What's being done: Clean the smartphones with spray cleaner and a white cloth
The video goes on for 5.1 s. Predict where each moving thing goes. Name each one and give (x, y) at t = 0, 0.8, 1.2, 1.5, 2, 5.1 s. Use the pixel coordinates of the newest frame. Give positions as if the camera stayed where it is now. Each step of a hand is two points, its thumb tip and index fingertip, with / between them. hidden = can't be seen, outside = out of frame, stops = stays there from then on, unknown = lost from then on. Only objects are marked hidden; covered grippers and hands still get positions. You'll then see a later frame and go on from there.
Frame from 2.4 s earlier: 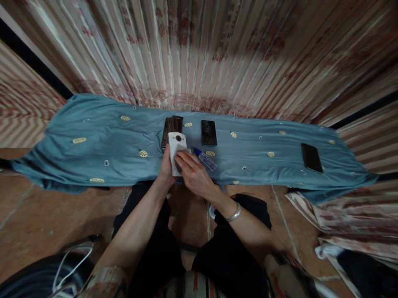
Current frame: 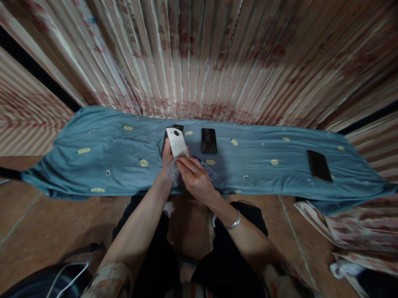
white smartphone: (178, 149) (183, 149) (180, 149) (186, 152) (189, 154) (196, 164)
white cleaning cloth: (174, 171) (178, 171) (176, 171) (182, 167) (185, 162) (200, 152)
left hand: (167, 138)/(182, 141) (174, 143)/(187, 146) (170, 143)/(186, 145) (177, 144)/(189, 148) (183, 147)/(190, 147) (195, 149)/(202, 151)
right hand: (181, 169)/(173, 163) (184, 168)/(176, 161) (183, 169)/(175, 162) (186, 166)/(179, 159) (191, 165)/(183, 151) (205, 157)/(200, 140)

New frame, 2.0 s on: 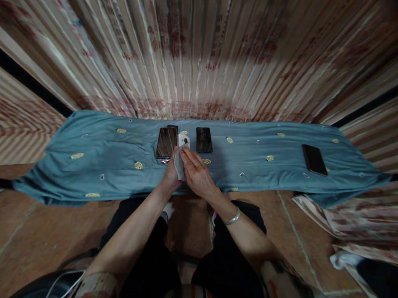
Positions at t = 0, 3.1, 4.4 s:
white smartphone: (183, 155) (191, 164) (185, 158)
white cleaning cloth: (178, 163) (193, 152) (190, 156)
left hand: (176, 148)/(183, 148) (188, 149)/(196, 151) (176, 145)/(189, 144)
right hand: (185, 166)/(176, 152) (199, 157)/(193, 140) (196, 159)/(188, 148)

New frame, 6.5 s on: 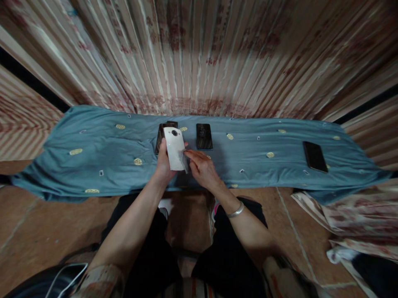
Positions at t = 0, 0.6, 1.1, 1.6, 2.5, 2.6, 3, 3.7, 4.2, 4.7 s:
white smartphone: (175, 149) (170, 147) (169, 147) (171, 148) (175, 147) (176, 147) (183, 153) (191, 160) (194, 163) (196, 163)
white cleaning cloth: (183, 160) (181, 166) (181, 168) (182, 167) (177, 167) (177, 167) (183, 162) (191, 156) (195, 151) (199, 149)
left hand: (162, 135)/(179, 135) (156, 137)/(174, 133) (155, 135)/(174, 134) (157, 136)/(175, 135) (165, 135)/(179, 140) (168, 135)/(181, 142) (182, 140)/(186, 147) (190, 149)/(194, 149) (196, 150)/(198, 154) (198, 152)/(200, 158)
right hand: (191, 161)/(179, 153) (189, 164)/(177, 161) (189, 165)/(178, 162) (186, 164)/(180, 162) (178, 168)/(174, 163) (177, 167)/(173, 162) (183, 159)/(180, 155) (192, 154)/(184, 145) (199, 151)/(190, 139) (203, 149)/(195, 138)

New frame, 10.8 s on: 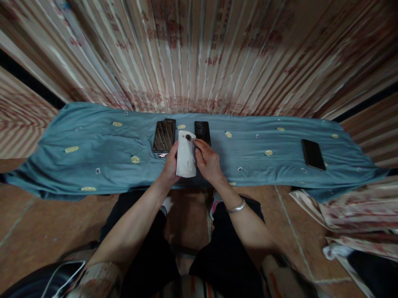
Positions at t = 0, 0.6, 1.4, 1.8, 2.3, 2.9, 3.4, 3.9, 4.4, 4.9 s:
white smartphone: (187, 154) (186, 153) (186, 154) (188, 156) (191, 159) (192, 162) (191, 160) (189, 161) (188, 158) (186, 153)
left hand: (179, 139)/(187, 140) (178, 138)/(186, 140) (180, 140)/(188, 141) (182, 142)/(192, 141) (187, 146)/(196, 144) (190, 147)/(198, 149) (188, 147)/(198, 149) (189, 146)/(195, 147) (185, 144)/(191, 141) (180, 139)/(188, 138)
right hand: (196, 149)/(190, 142) (195, 151)/(188, 143) (196, 150)/(189, 145) (198, 150)/(192, 141) (199, 148)/(193, 139) (198, 149)/(189, 138) (202, 145)/(195, 137) (193, 150)/(186, 138) (193, 151)/(187, 137) (193, 152)/(186, 141)

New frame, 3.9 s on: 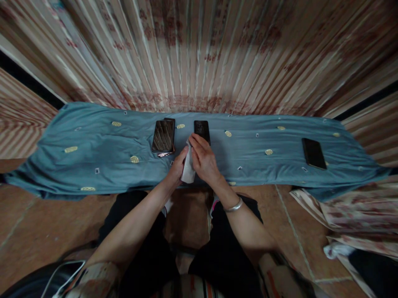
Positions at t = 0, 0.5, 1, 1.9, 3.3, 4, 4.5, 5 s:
white smartphone: (188, 161) (187, 158) (185, 153) (186, 156) (177, 149) (173, 146) (183, 149) (191, 152)
white cleaning cloth: (190, 147) (189, 144) (191, 143) (189, 142) (178, 160) (185, 165) (195, 151) (193, 146)
left hand: (188, 146)/(195, 146) (184, 144)/(191, 141) (179, 139)/(187, 138) (183, 143)/(190, 139) (166, 140)/(180, 139) (159, 131)/(177, 134) (172, 133)/(183, 137) (185, 137)/(193, 141)
right hand: (192, 150)/(185, 138) (193, 151)/(186, 137) (193, 152)/(185, 141) (189, 154)/(181, 141) (177, 170)/(168, 167) (186, 165)/(181, 158) (195, 152)/(190, 148) (195, 152)/(188, 145)

